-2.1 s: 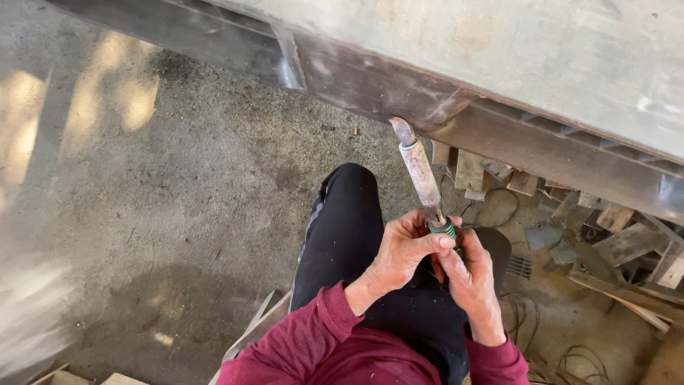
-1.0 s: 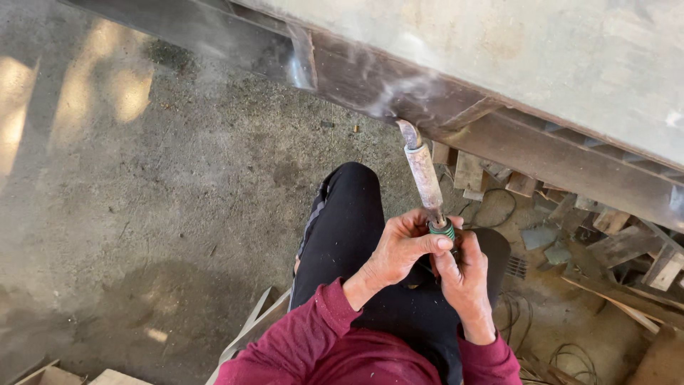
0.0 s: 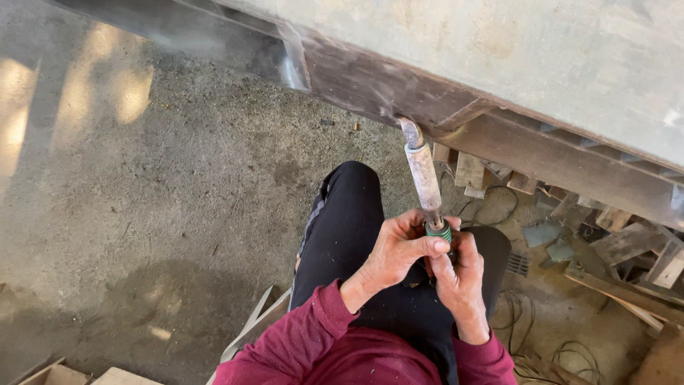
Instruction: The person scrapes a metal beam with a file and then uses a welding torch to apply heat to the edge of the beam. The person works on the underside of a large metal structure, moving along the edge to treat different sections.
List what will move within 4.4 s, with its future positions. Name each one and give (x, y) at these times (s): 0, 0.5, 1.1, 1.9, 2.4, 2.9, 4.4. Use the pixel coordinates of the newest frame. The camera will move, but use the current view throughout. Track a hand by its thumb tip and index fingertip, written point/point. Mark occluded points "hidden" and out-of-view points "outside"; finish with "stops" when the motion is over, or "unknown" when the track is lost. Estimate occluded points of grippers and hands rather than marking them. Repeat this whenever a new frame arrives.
soldering iron with green collar: (432, 213) (432, 213) (433, 209) (413, 217) stops
left hand: (442, 243)/(449, 225) (444, 243)/(450, 224) (445, 235)/(433, 221) unknown
right hand: (437, 246)/(441, 244) (438, 247)/(438, 245) (431, 246)/(428, 229) (434, 248)/(396, 237) stops

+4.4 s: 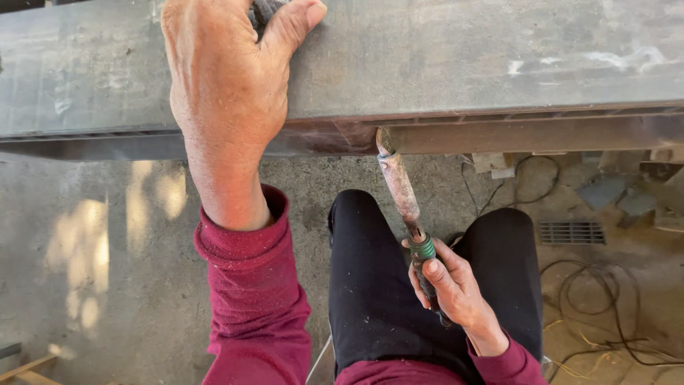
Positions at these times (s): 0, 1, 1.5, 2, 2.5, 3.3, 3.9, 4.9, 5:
right hand: (432, 263)/(405, 243) (430, 267)/(402, 248) (424, 266)/(401, 248) (441, 259)/(412, 246) (448, 263)/(411, 250) (427, 265)/(400, 247) (409, 261)/(398, 243) (422, 259)/(406, 237) (431, 260)/(411, 238)

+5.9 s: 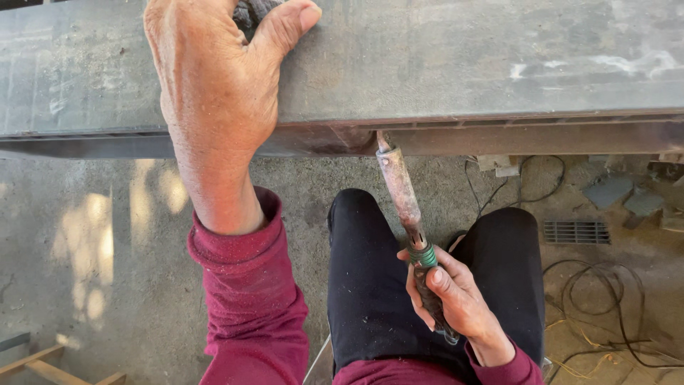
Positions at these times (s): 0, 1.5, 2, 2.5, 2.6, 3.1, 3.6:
soldering iron with green collar: (413, 228) (406, 229) (395, 236) (401, 234) (404, 233) (410, 229) (416, 229)
left hand: (308, 28)/(268, 11) (319, 17)/(256, 3) (311, 21)/(267, 3) (313, 26)/(263, 8) (312, 26)/(257, 10) (315, 30)/(250, 20) (310, 35)/(247, 29)
right hand: (439, 268)/(401, 251) (431, 273)/(391, 258) (417, 278)/(387, 257) (415, 275)/(391, 251) (418, 274)/(393, 250) (430, 271)/(396, 255) (438, 272)/(402, 253)

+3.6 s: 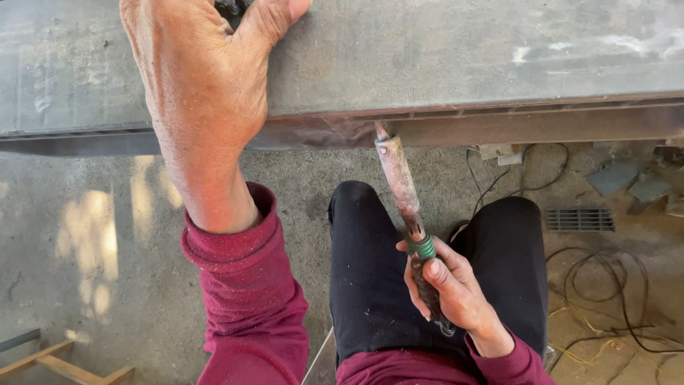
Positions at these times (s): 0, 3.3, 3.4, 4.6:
soldering iron with green collar: (413, 220) (429, 201) (430, 201) (407, 213)
crumpled gray rag: (231, 6) hidden hidden outside
right hand: (435, 263)/(399, 245) (428, 225)/(448, 201) (429, 225)/(448, 201) (425, 251)/(400, 235)

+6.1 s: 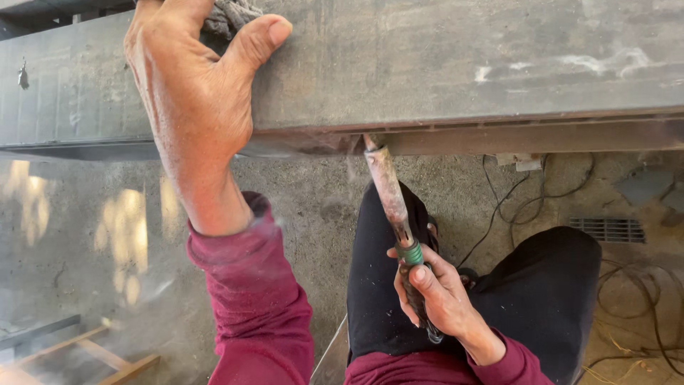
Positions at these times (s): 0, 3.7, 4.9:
soldering iron with green collar: (401, 227) (396, 210) (395, 207)
right hand: (420, 268)/(391, 253) (397, 241)/(415, 215) (396, 233)/(417, 209)

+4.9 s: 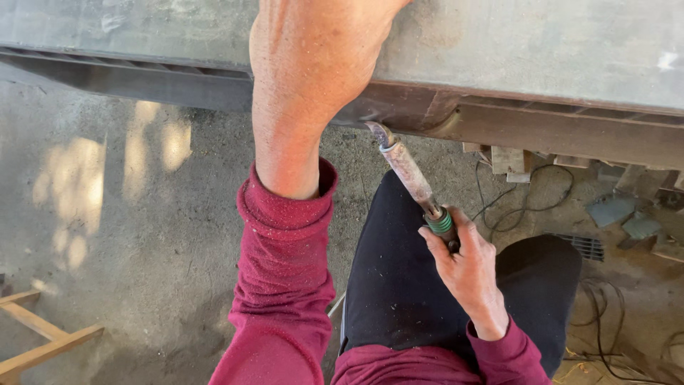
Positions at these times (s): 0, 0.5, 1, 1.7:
soldering iron with green collar: (427, 203) (441, 202) (461, 197) (439, 234)
right hand: (425, 230)/(451, 206) (434, 230)/(461, 208) (457, 223)/(483, 199) (449, 274)/(428, 252)

